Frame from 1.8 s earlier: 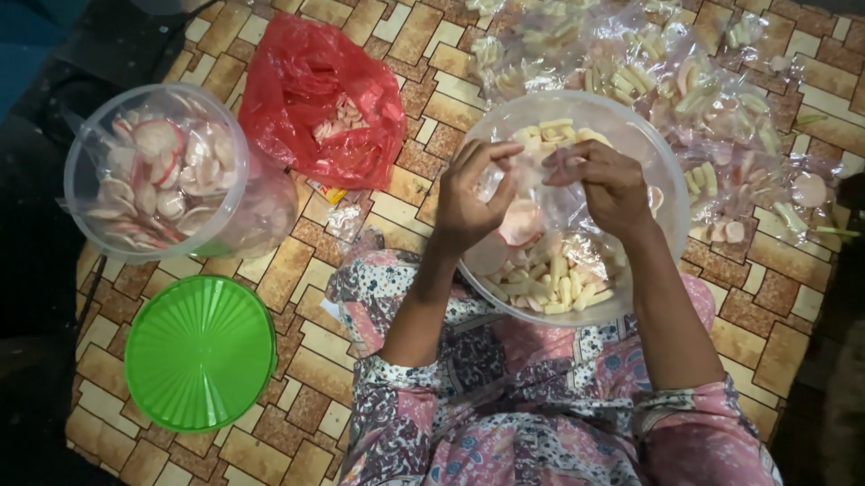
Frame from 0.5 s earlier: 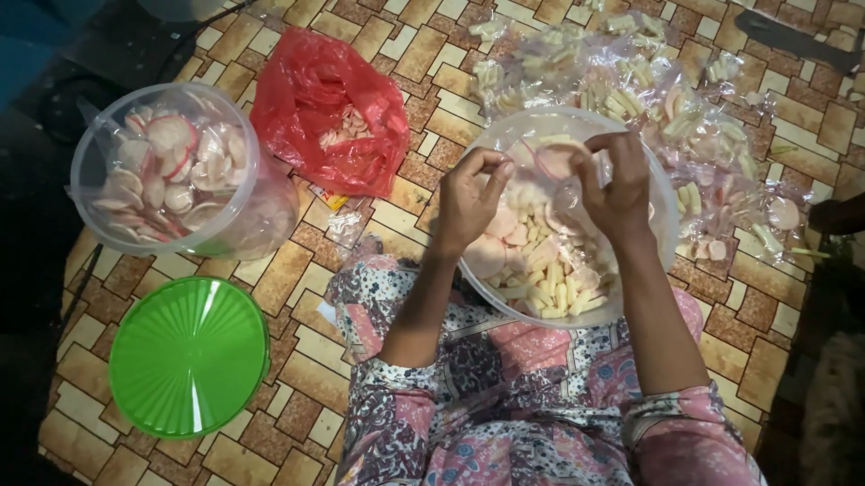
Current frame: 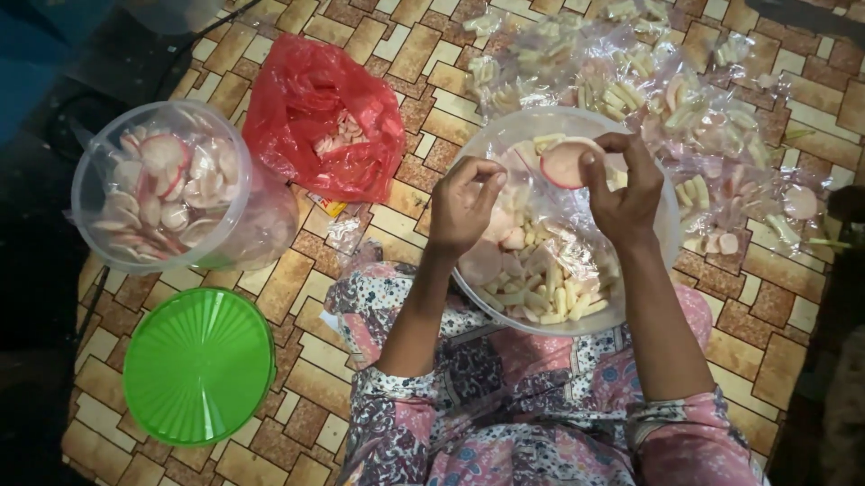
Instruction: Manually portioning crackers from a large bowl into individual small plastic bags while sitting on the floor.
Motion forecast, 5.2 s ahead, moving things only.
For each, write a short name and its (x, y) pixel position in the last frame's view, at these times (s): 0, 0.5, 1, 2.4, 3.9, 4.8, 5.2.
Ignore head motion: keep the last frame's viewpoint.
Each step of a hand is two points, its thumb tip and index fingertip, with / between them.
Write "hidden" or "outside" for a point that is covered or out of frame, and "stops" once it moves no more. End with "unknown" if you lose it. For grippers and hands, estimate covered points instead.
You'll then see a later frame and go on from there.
small clear plastic bag: (535, 196) (546, 205) (548, 212) (532, 221) (550, 205) (547, 208) (537, 211)
round pink-edged cracker: (568, 163) (552, 180) (545, 196) (518, 185) (535, 210) (531, 215) (516, 220)
left hand: (505, 176)/(504, 175) (524, 183)/(519, 176) (528, 186)/(527, 172) (498, 187)/(508, 159) (536, 184)/(537, 177) (529, 180)/(533, 175) (521, 176)/(522, 172)
right hand: (589, 151)/(594, 148) (566, 167)/(571, 161) (549, 182)/(546, 171) (541, 187)/(547, 170) (543, 187)/(550, 184) stops

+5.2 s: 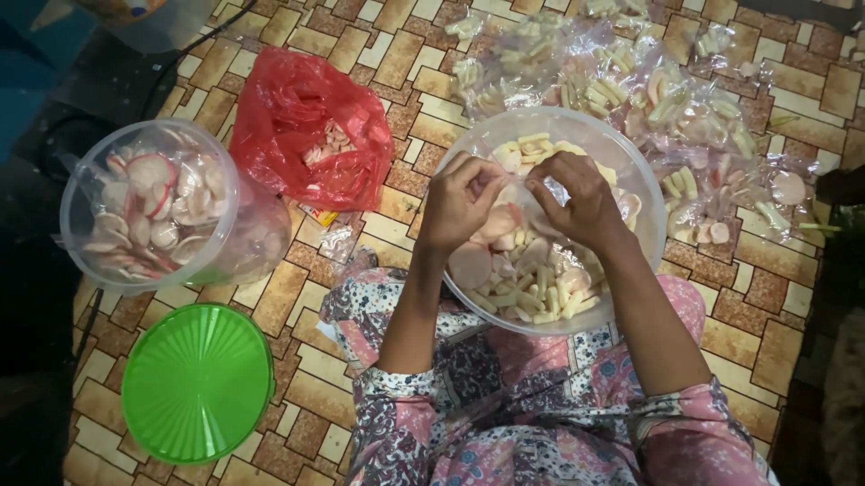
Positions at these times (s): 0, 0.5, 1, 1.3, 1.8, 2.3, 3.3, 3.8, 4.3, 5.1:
small clear plastic bag: (516, 213) (512, 205) (513, 202) (516, 198) (675, 109) (699, 51) (670, 58) stops
round pink-edged cracker: (497, 223) (491, 220) (496, 218) (504, 212) (643, 139) (707, 66) (674, 64) stops
small clear plastic bag: hidden hidden hidden hidden (567, 196) (567, 196) (499, 182) (486, 192) (497, 192) (516, 186)
left hand: (502, 179)/(502, 174) (488, 179)/(485, 177) (485, 177)/(479, 181) (493, 171)/(480, 172) (475, 157)/(472, 151) (485, 160)/(485, 158) (458, 158)/(460, 152) (461, 162)/(464, 154) (475, 168)/(477, 160) (508, 188)/(506, 167)
right hand: (527, 182)/(531, 181) (525, 184)/(527, 182) (527, 180)/(536, 179) (533, 176)/(547, 176) (761, 77)/(752, 94) (706, 104)/(729, 73) (508, 180)/(506, 156) (503, 189)/(501, 176) (500, 180)/(497, 173) (517, 159)/(520, 153)

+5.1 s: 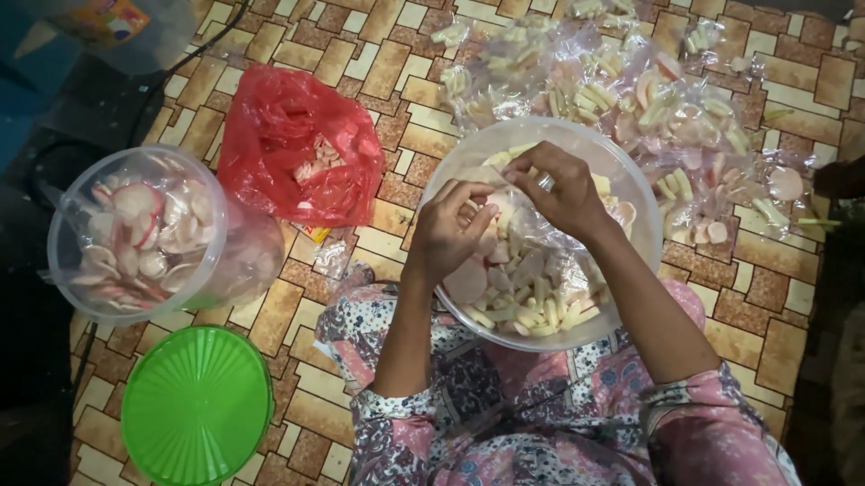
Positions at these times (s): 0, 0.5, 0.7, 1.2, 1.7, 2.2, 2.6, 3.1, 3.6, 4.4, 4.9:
small clear plastic bag: (506, 205) (495, 217) (493, 217) (480, 219) (488, 224) (497, 226) (493, 216) (492, 216) (487, 211) (508, 218) (524, 205)
left hand: (498, 206)/(495, 186) (494, 202)/(488, 187) (493, 204)/(484, 188) (474, 201)/(476, 196) (485, 219)/(479, 199) (490, 226)/(485, 204) (493, 217)/(487, 205) (485, 209)/(485, 214) (478, 207)/(474, 209) (471, 212)/(464, 164) (441, 200)/(426, 168)
right hand: (506, 176)/(509, 170) (495, 198)/(502, 190) (489, 207)/(496, 202) (484, 209)/(484, 199) (484, 209)/(493, 200) (488, 209)/(488, 192) (491, 216)/(496, 205) (497, 203)/(510, 203) (510, 201)/(498, 205) (525, 203)/(520, 217) (530, 182)/(520, 193)

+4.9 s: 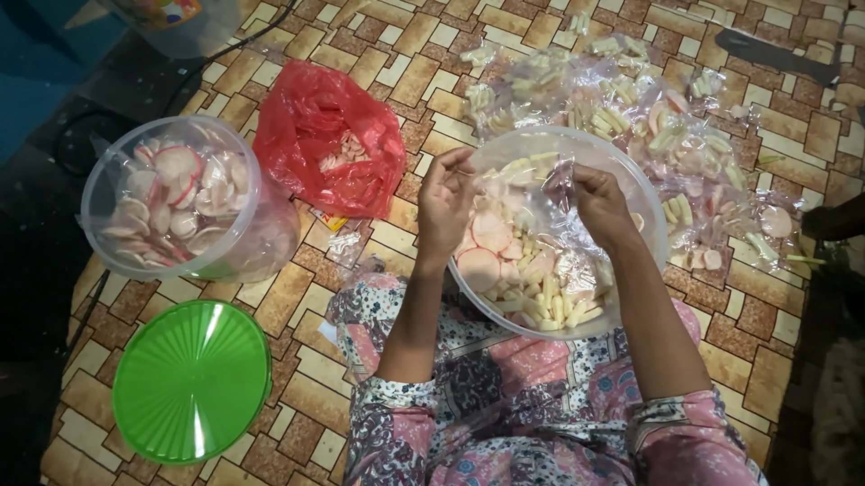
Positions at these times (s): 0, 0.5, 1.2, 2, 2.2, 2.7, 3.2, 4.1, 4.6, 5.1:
small clear plastic bag: (551, 196) (565, 212) (586, 225) (608, 241) (606, 239) (601, 233) (593, 225) (582, 222) (561, 198) (542, 204)
left hand: (478, 182)/(468, 151) (476, 174)/(470, 156) (506, 195)/(512, 183) (501, 169)/(502, 163) (502, 172)/(507, 167) (495, 170)/(502, 164) (499, 171)/(505, 165) (517, 182)/(525, 173) (548, 192)/(541, 179) (541, 191)/(533, 190)
right hand: (557, 177)/(547, 186) (593, 184)/(580, 189) (631, 227)/(615, 226) (654, 243)/(628, 241) (655, 242)/(629, 242) (646, 238)/(622, 237) (638, 234)/(612, 234) (625, 229)/(603, 230) (571, 192)/(574, 182) (538, 201)/(540, 181)

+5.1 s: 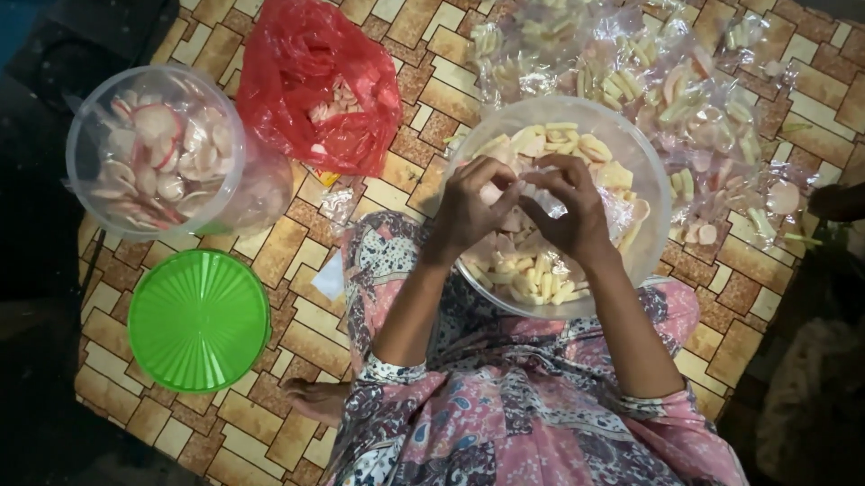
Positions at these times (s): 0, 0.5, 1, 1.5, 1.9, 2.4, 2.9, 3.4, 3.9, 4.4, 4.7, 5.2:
small clear plastic bag: (524, 200) (513, 187) (520, 186) (543, 230) (550, 239) (553, 242) (558, 244) (559, 241) (566, 244) (561, 247) (564, 244) (570, 243)
round pink-edged cracker: (477, 244) (477, 244) (499, 236) (562, 227) (564, 228) (557, 227) (562, 237) (559, 239) (565, 243) (558, 242) (563, 236) (570, 233)
left hand: (525, 185)/(517, 184) (501, 173)/(496, 177) (500, 180)/(496, 181) (539, 207)/(536, 199) (544, 210)/(546, 207) (550, 210)/(548, 211) (547, 216)/(546, 213) (554, 216)/(553, 216) (563, 228)/(562, 230) (557, 226)/(556, 225) (558, 235)/(562, 231) (570, 242)/(576, 239)
right hand: (521, 194)/(524, 177) (494, 236)/(503, 226) (520, 245)/(510, 229) (581, 241)/(591, 219) (585, 242)/(592, 225) (570, 239)/(572, 222) (578, 227)/(576, 223) (571, 230)/(573, 225) (571, 233)/(578, 229) (559, 256)/(571, 220) (563, 254)/(577, 216) (568, 254)/(581, 213)

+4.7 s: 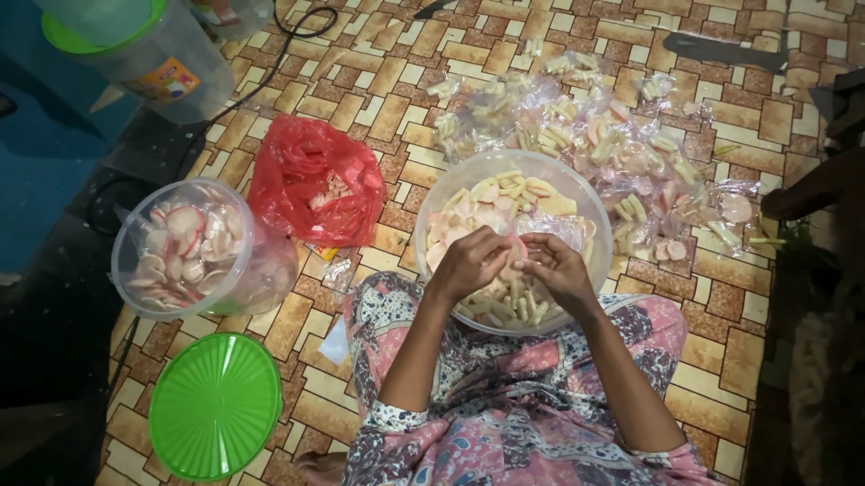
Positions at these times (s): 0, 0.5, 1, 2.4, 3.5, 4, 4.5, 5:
small clear plastic bag: (515, 259) (519, 257) (515, 250) (512, 245) (505, 250) (519, 242) (513, 240) (510, 237)
round pink-edged cracker: (515, 254) (519, 250) (512, 244) (513, 249) (508, 254) (519, 244) (514, 235) (519, 236)
left hand: (509, 253)/(511, 249) (518, 255)/(521, 251) (524, 255)/(525, 249) (497, 256)/(479, 208) (477, 235)/(467, 206) (498, 250)/(473, 203) (478, 240)/(462, 206) (474, 240)/(456, 211)
right hand: (515, 266)/(521, 234) (520, 267)/(525, 232) (514, 268)/(518, 235) (538, 249)/(545, 231) (536, 246)/(535, 246) (551, 236)/(548, 239) (537, 245)/(544, 226) (543, 241)/(553, 226)

